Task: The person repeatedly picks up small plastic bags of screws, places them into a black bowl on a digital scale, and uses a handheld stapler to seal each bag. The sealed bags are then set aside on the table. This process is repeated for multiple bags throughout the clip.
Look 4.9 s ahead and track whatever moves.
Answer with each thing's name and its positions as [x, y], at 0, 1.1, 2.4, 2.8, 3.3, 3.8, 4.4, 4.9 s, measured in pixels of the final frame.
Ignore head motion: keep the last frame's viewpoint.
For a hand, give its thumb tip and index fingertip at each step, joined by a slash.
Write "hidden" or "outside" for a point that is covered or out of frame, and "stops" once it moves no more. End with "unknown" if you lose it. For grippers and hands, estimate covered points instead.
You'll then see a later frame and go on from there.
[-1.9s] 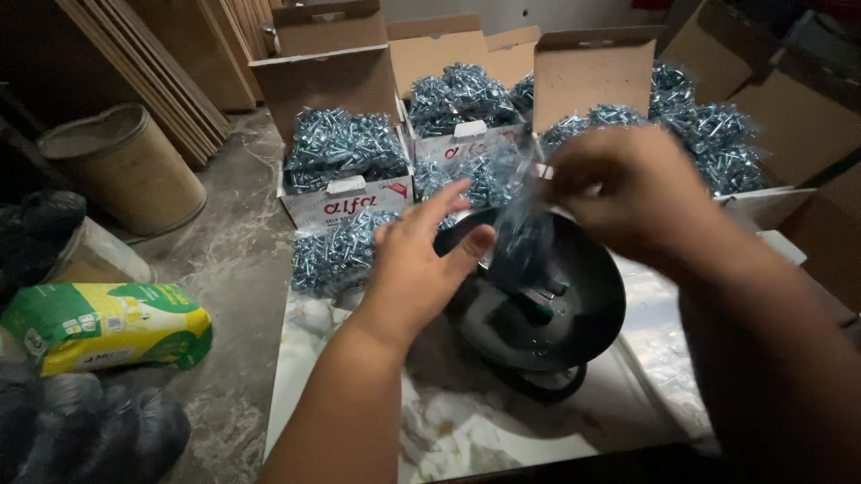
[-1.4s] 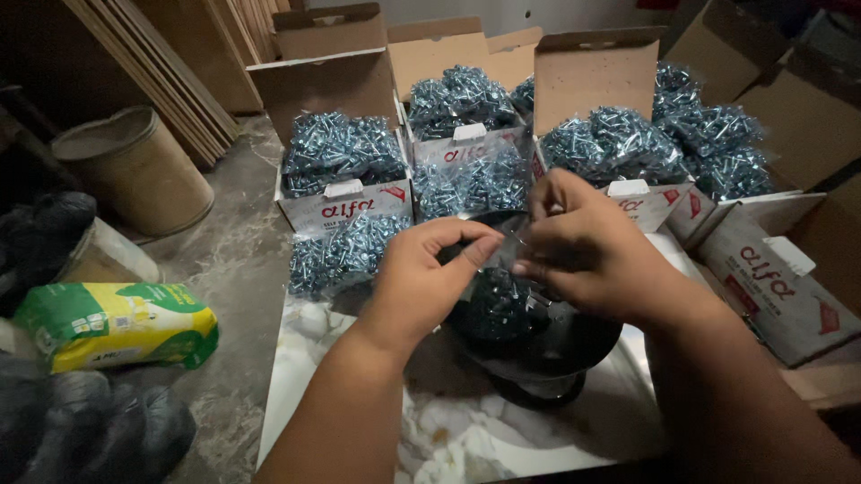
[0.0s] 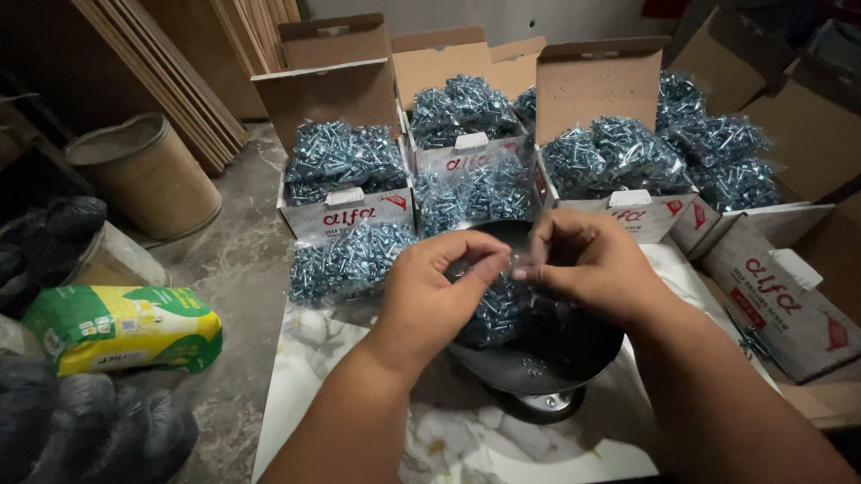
left hand: [504, 254]/[509, 249] [499, 247]/[516, 246] [497, 270]/[505, 255] [496, 280]/[509, 271] [486, 271]/[503, 268] [490, 277]/[501, 277] [483, 280]/[507, 290] [497, 287]/[492, 290]
right hand: [513, 280]/[529, 265] [519, 287]/[499, 280] [515, 273]/[513, 254] [510, 276]/[515, 275] [515, 282]/[514, 272] [526, 287]/[518, 279] [509, 296]/[507, 277] [515, 294]/[511, 282]

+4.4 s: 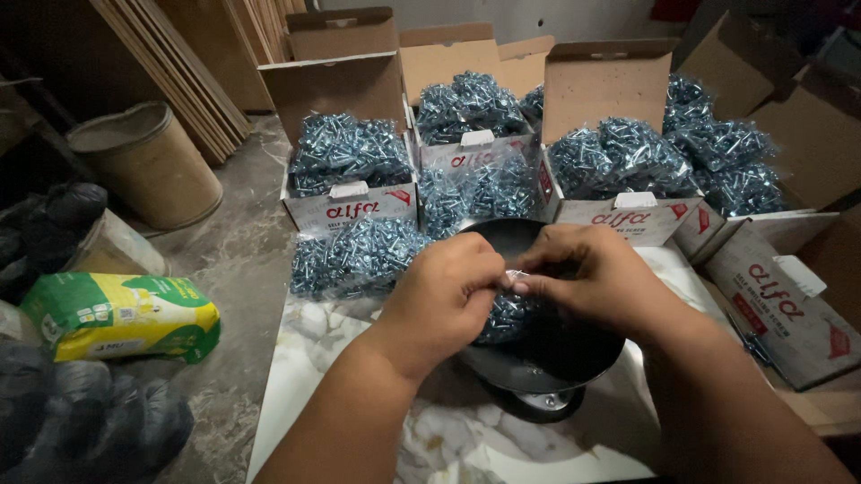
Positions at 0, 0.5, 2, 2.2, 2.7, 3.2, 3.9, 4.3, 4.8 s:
metal handheld stapler: hidden hidden [544, 240] [540, 242] [535, 252] [536, 249] [537, 257] [580, 218] [646, 176]
small clear bag of screws: [506, 312] [514, 313] [505, 308] [502, 309] [502, 312] [494, 295] [505, 300] [508, 298] [327, 238]
left hand: [487, 276]/[512, 286] [501, 283]/[495, 287] [491, 279]/[489, 276] [492, 279]/[486, 278] [491, 279]/[479, 283] [526, 315]/[496, 271] [516, 302]/[495, 288] [527, 330]/[518, 294] [326, 217]/[303, 198]
right hand: [513, 293]/[511, 274] [519, 291]/[515, 278] [533, 288]/[538, 267] [530, 292]/[546, 275] [519, 296]/[523, 266] [520, 290]/[531, 278] [515, 291]/[533, 292] [555, 263]/[569, 253] [604, 207]/[620, 186]

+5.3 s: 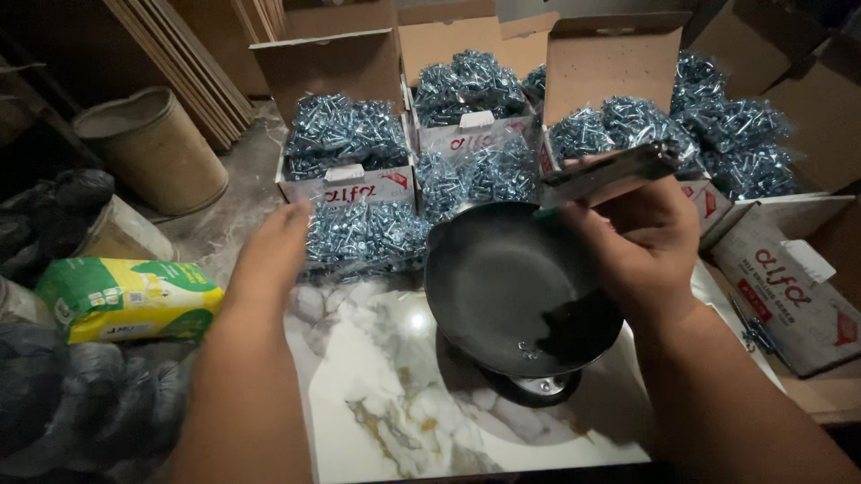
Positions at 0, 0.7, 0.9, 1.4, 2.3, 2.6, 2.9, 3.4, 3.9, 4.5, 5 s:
metal handheld stapler: [608, 176] [570, 187] [516, 262] [509, 298] [516, 291] [529, 269] [552, 275] stops
small clear bag of screws: [440, 187] [440, 187] [440, 187] [457, 181] [483, 172] [496, 190] [526, 245] [518, 268] [516, 280] [512, 277] [509, 281]
left hand: [303, 196]/[298, 207] [326, 206]/[307, 199] [338, 201]/[316, 186] [472, 188]/[464, 177] [475, 130]/[475, 134] [491, 114]/[494, 121] [499, 198]/[498, 203] [511, 240]/[485, 243] [507, 227]/[507, 232] [504, 247]/[502, 241] [508, 238]/[503, 230]
right hand: [572, 214]/[587, 175] [542, 224]/[555, 210] [538, 290]/[516, 256] [539, 320]/[536, 299] [543, 314]/[536, 293] [561, 301]/[560, 272] [553, 236]/[557, 227] [541, 214]/[524, 215] [526, 236]/[517, 236] [538, 241]/[528, 198] [530, 250]/[535, 215]

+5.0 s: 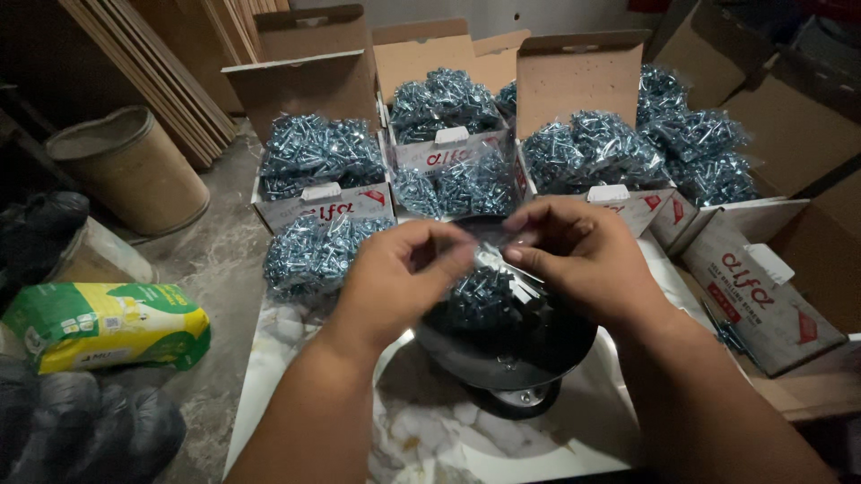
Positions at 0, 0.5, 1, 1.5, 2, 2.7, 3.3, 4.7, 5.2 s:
left hand: [477, 252]/[473, 243] [472, 251]/[471, 248] [474, 259]/[474, 249] [473, 243]/[478, 243] [462, 256]/[447, 236] [471, 284]/[478, 265] [459, 267]/[480, 268] [453, 269]/[469, 288] [469, 277]/[473, 269]
right hand: [501, 263]/[505, 228] [532, 223]/[544, 195] [497, 264]/[508, 261] [494, 284]/[484, 275] [494, 283]/[485, 276] [484, 277]/[479, 268] [499, 277]/[488, 276] [485, 284]/[481, 263] [491, 286]/[488, 270]

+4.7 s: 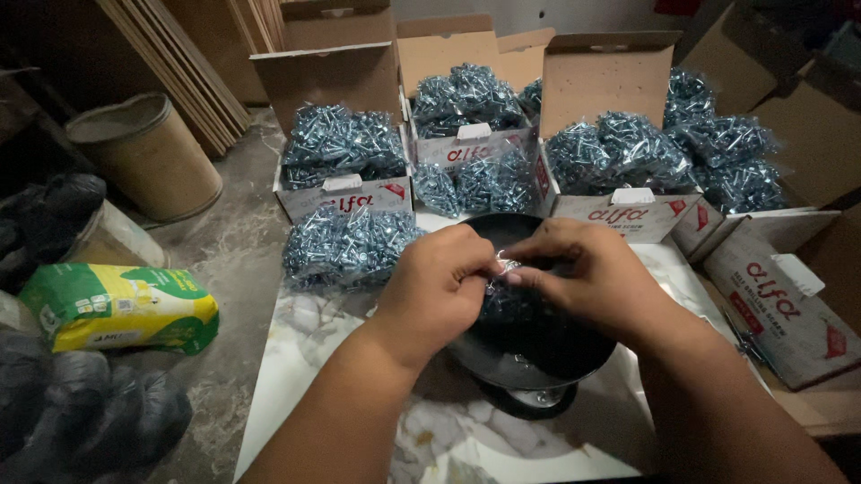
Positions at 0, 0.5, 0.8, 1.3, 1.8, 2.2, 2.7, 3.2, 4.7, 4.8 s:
metal handheld stapler: [553, 276] [553, 276] [553, 276] [549, 277] [547, 227] [530, 236] [527, 240] [530, 243] [607, 183] [597, 188]
small clear bag of screws: [506, 296] [505, 298] [504, 295] [504, 294] [499, 295] [499, 295] [500, 297] [499, 287] [354, 242] [356, 243]
left hand: [479, 263]/[496, 282] [495, 272]/[499, 264] [491, 272]/[492, 272] [492, 271]/[488, 273] [493, 268]/[489, 260] [491, 269]/[486, 266] [497, 271]/[496, 268] [520, 299]/[499, 271] [376, 203]/[360, 191] [389, 206]/[365, 197]
right hand: [509, 280]/[505, 259] [515, 282]/[513, 266] [549, 334]/[522, 254] [555, 299]/[551, 269] [549, 252]/[555, 243] [537, 275]/[536, 252] [520, 274]/[519, 259] [523, 273]/[540, 280] [586, 210]/[600, 172] [577, 219]/[587, 173]

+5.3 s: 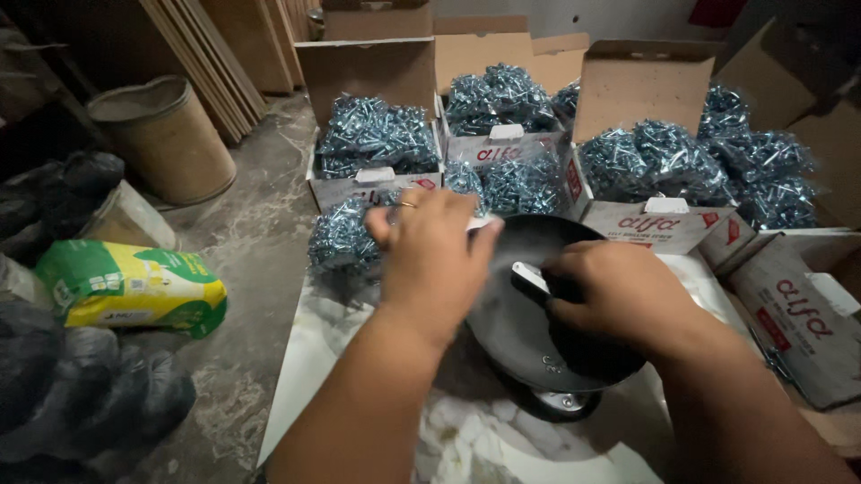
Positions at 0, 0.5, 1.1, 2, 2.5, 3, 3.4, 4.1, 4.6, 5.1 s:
metal handheld stapler: [541, 281] [566, 295] [566, 295] [566, 295] [566, 295] [566, 295] [566, 295] [566, 295] hidden hidden
small clear bag of screws: [541, 184] [541, 184] [545, 187] [530, 270] [523, 291] [525, 285] [529, 285] [520, 288] stops
left hand: [500, 229]/[478, 201] [507, 255]/[499, 246] [510, 257]/[498, 244] [539, 305]/[538, 262] [541, 271]/[541, 259] [530, 238]/[532, 235] [520, 218]/[530, 212] [540, 254]/[536, 236] [521, 218]/[539, 223] [526, 226]/[535, 225]
right hand: [556, 309]/[553, 277] [562, 219]/[565, 191] [555, 163]/[559, 161] [560, 269]/[580, 253] [570, 276]/[590, 272] [561, 264]/[574, 260] [563, 258]/[579, 261] [558, 266]/[564, 255] [544, 265]/[561, 251] [550, 261]/[564, 255]

